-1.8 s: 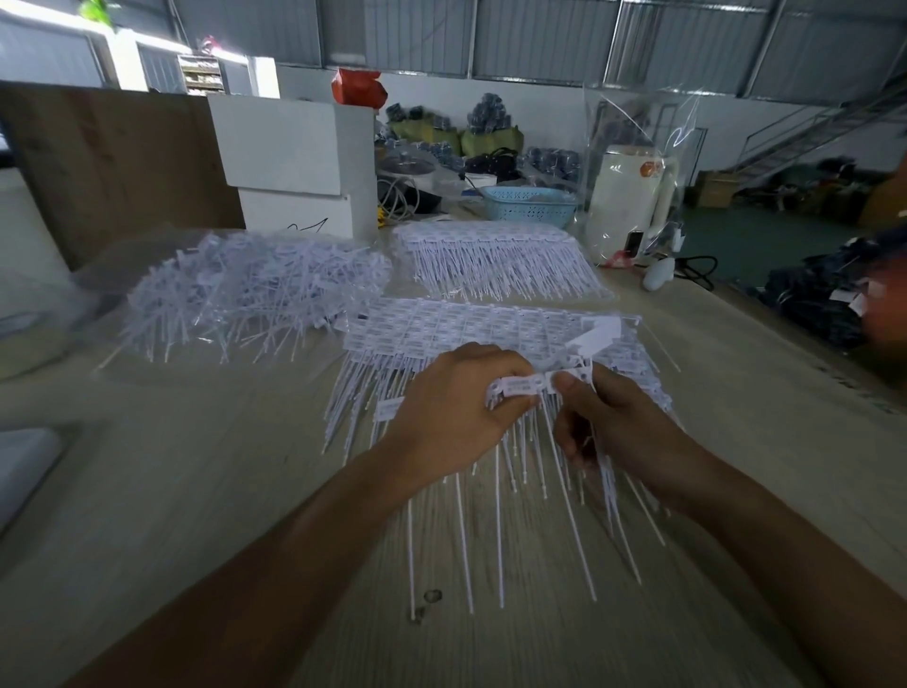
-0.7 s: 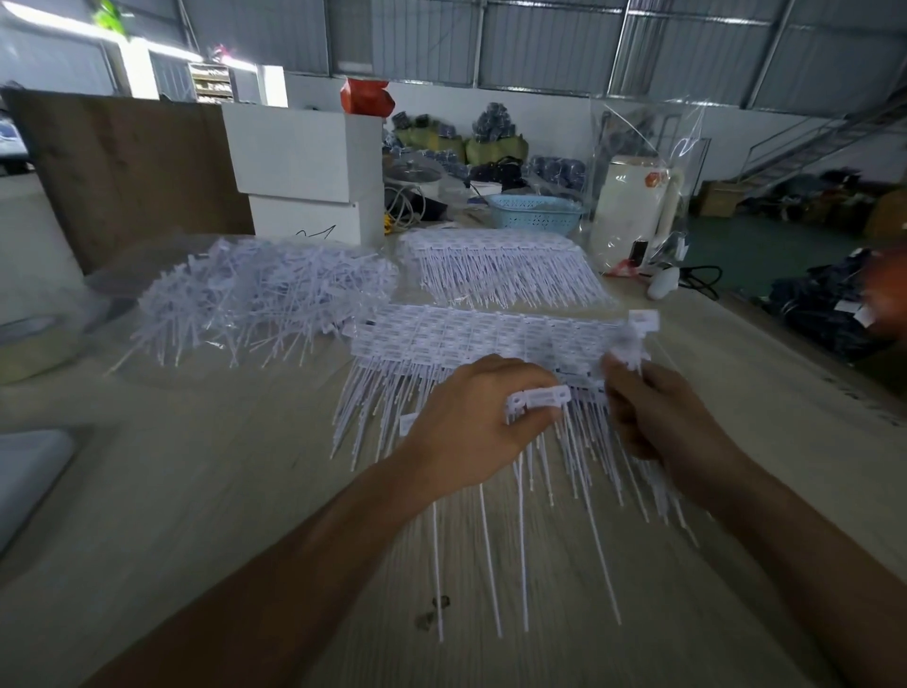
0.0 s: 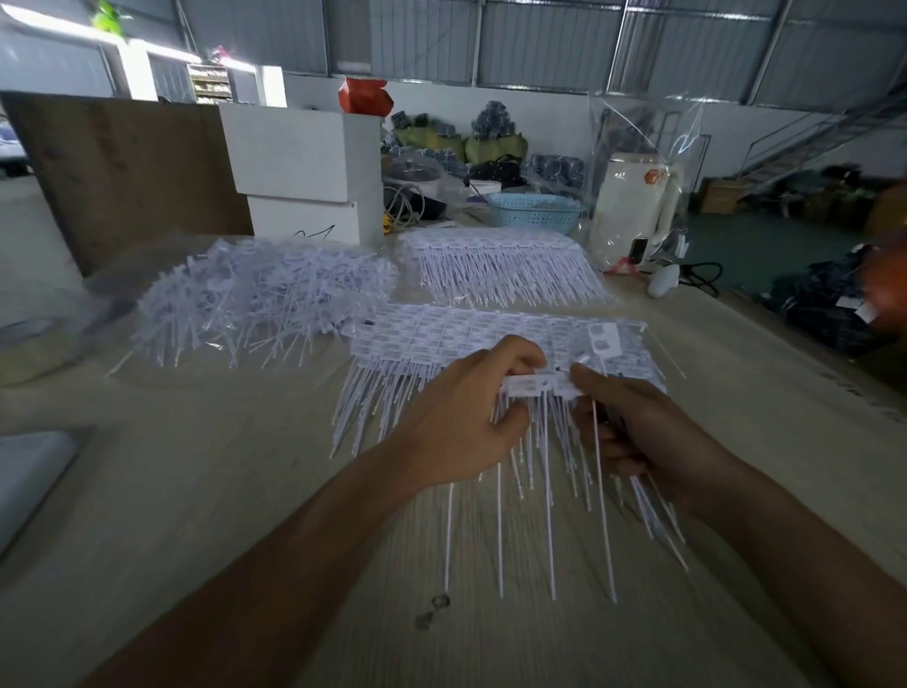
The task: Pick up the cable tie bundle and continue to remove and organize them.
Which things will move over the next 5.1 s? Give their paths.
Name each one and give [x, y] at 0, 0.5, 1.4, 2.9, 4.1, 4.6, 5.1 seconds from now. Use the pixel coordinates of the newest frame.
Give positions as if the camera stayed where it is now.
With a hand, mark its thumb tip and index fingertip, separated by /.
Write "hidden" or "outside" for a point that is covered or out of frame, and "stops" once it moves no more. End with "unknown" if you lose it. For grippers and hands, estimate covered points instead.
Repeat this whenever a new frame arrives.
strip of white cable ties: [503, 390] [502, 394] [507, 404] [510, 386] [520, 397] [525, 396] [526, 389]
bundle of loose white cable ties: [609, 397] [602, 400] [610, 382] [586, 399] [595, 388] stops
left hand: [525, 402]/[542, 366] [520, 408]/[532, 385] [536, 398]/[546, 414] [538, 372]/[538, 368] [544, 388]/[543, 343] [531, 401]/[552, 365] [533, 398]/[532, 372]
right hand: [569, 366]/[602, 411] [553, 390]/[592, 426] [565, 382]/[575, 399] [548, 395]/[576, 431] [566, 373]/[573, 413] [557, 385]/[556, 414] [565, 376]/[572, 412]

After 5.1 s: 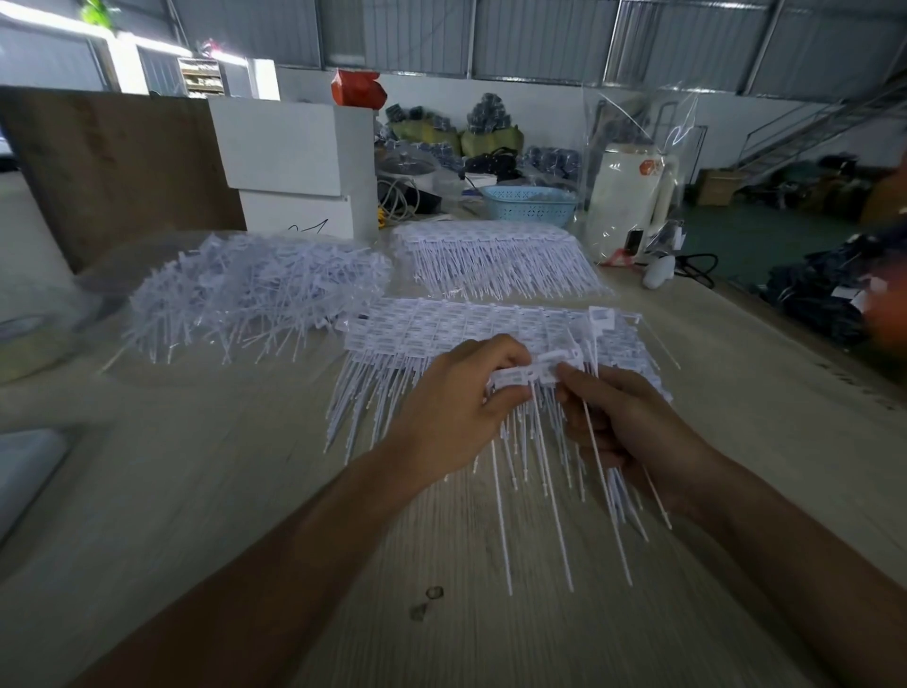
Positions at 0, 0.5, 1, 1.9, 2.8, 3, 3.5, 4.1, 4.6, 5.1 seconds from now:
strip of white cable ties: [519, 380] [521, 387] [521, 375] [501, 391] [532, 378] [535, 390] [535, 375] [528, 379] [523, 368] [522, 379]
left hand: [526, 389]/[525, 363] [520, 378]/[528, 390] [525, 369]/[535, 361] [514, 358]/[531, 355] [536, 394]/[525, 373] [544, 399]/[549, 378] [527, 377]/[535, 347] [521, 369]/[530, 401] [515, 358]/[534, 359] [520, 393]/[540, 368]

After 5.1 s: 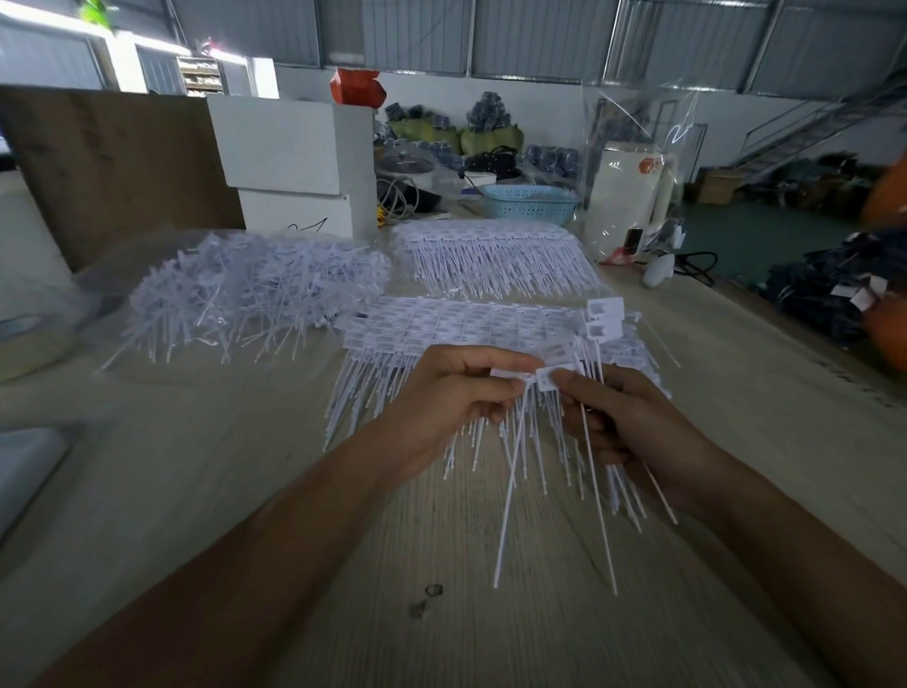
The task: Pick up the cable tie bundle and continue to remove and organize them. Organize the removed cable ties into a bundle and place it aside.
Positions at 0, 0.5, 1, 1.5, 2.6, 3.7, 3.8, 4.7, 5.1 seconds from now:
strip of white cable ties: [522, 377] [514, 371] [500, 381] [519, 360] hidden hidden hidden hidden hidden
bundle of loose white cable ties: [595, 372] [593, 371] [587, 374] [564, 377] [531, 413] [467, 365] [459, 360] [262, 380] [258, 302]
clear plastic bag of cable ties: [251, 294] [251, 294] [251, 294] [251, 294] [251, 294] [251, 294] [251, 294] [239, 275] [212, 277]
left hand: [520, 391]/[540, 367] [520, 388]/[534, 330] [503, 392]/[524, 354] [527, 371]/[534, 344] [529, 310]/[514, 363] [441, 287]/[456, 328] [414, 278]/[437, 281] [194, 243]/[204, 251] [216, 238]/[224, 238]
right hand: [555, 373]/[579, 403] [552, 370]/[574, 406] [551, 369]/[565, 405] [539, 378]/[524, 391] [487, 447]/[513, 471] [510, 407]/[501, 446] [512, 405]/[506, 444] [316, 410]/[312, 444] [290, 296]/[266, 296]

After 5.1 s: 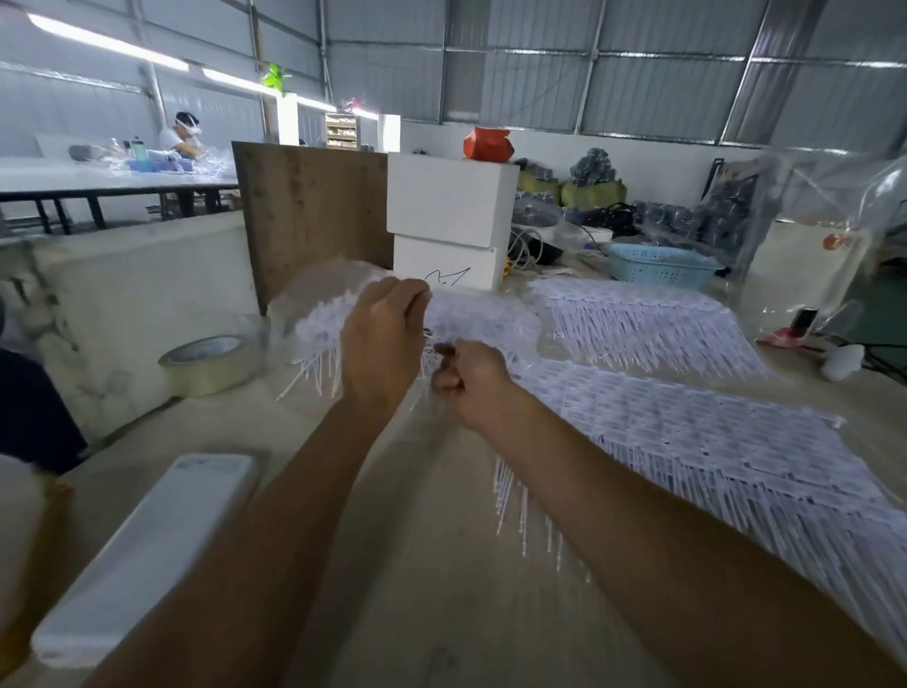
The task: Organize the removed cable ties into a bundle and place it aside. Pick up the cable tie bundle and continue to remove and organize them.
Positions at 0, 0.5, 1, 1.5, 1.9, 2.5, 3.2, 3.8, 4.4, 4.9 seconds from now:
clear plastic bag of cable ties: [404, 329] [393, 326] [397, 330] [409, 326] [406, 326] [413, 333] [429, 341] stops
strip of white cable ties: hidden hidden hidden hidden hidden hidden [738, 484] [738, 484] [735, 462] [785, 468]
left hand: [416, 293]/[420, 293] [410, 306]/[421, 298] [413, 322]/[422, 311] [417, 336]/[422, 332] [421, 351]/[430, 346] [488, 358]/[461, 391] [579, 425]/[578, 416] [595, 407]/[588, 412] [627, 432]/[631, 430] [609, 418]/[620, 404]
right hand: [458, 351]/[441, 351] [432, 356]/[432, 347] [463, 331]/[459, 329] [452, 347]/[456, 344] [446, 345]/[467, 335] [565, 484]/[541, 467] [804, 499]/[782, 479] [885, 465]/[879, 441] [818, 500]/[806, 484] outside/[873, 486]

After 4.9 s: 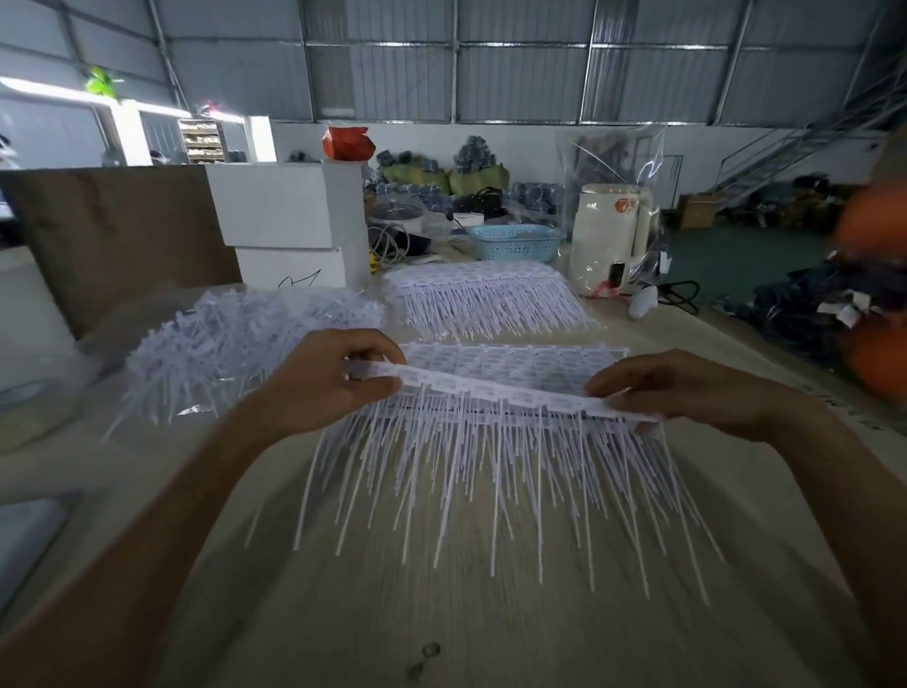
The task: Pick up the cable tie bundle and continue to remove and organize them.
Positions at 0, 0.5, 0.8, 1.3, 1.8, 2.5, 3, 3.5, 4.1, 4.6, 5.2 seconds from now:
strip of white cable ties: [489, 393] [455, 394] [414, 408] [396, 441] [376, 449] [374, 452] [380, 452] [367, 447] [370, 456] [370, 462] [362, 460]
bundle of loose white cable ties: hidden hidden hidden hidden hidden [548, 440] [557, 443] [544, 443] [543, 438] [541, 420] [535, 408]
left hand: [395, 384]/[400, 370] [360, 344]/[351, 359] [485, 402]/[486, 374] [513, 422]/[505, 436] [513, 434]/[513, 424] [481, 412]/[504, 386] [476, 434]/[505, 393] [487, 429]/[491, 400] [495, 421]/[500, 412] [498, 421]/[503, 425] [501, 423]/[496, 402]
right hand: [617, 401]/[592, 394] [583, 395]/[576, 404] [551, 395]/[549, 410] [532, 415]/[533, 427] [536, 412]/[553, 447] [526, 401]/[512, 444] [526, 406]/[528, 445] [514, 405]/[493, 451] [520, 400]/[510, 452] [524, 402]/[527, 452] [527, 391]/[526, 445]

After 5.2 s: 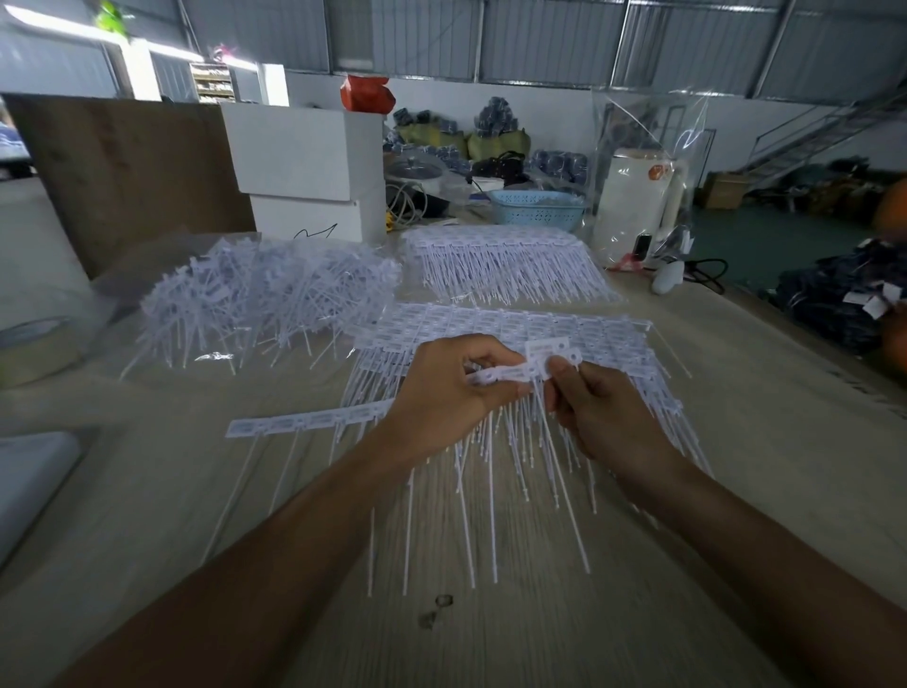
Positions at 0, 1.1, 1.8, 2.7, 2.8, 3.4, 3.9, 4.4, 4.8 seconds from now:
strip of white cable ties: [385, 410] [408, 373] [405, 392] [404, 404] [402, 403] [426, 384] [411, 398] [422, 400] [434, 394]
bundle of loose white cable ties: [563, 372] [558, 409] [572, 384] [573, 382] [571, 381] [571, 374] [573, 382] [565, 404] [570, 391]
left hand: [526, 385]/[522, 363] [517, 390]/[544, 349] [524, 388]/[524, 370] [529, 403]/[525, 379] [527, 403]/[524, 379] [530, 426]/[533, 406] [529, 380]/[529, 360] [553, 425]/[531, 384] [521, 397]/[529, 369]
right hand: [555, 353]/[551, 408] [537, 358]/[534, 412] [543, 359]/[576, 408] [544, 364]/[579, 420] [543, 365]/[569, 422] [556, 375]/[534, 375] [546, 369]/[559, 431] [521, 378]/[560, 425] [539, 365]/[568, 410]

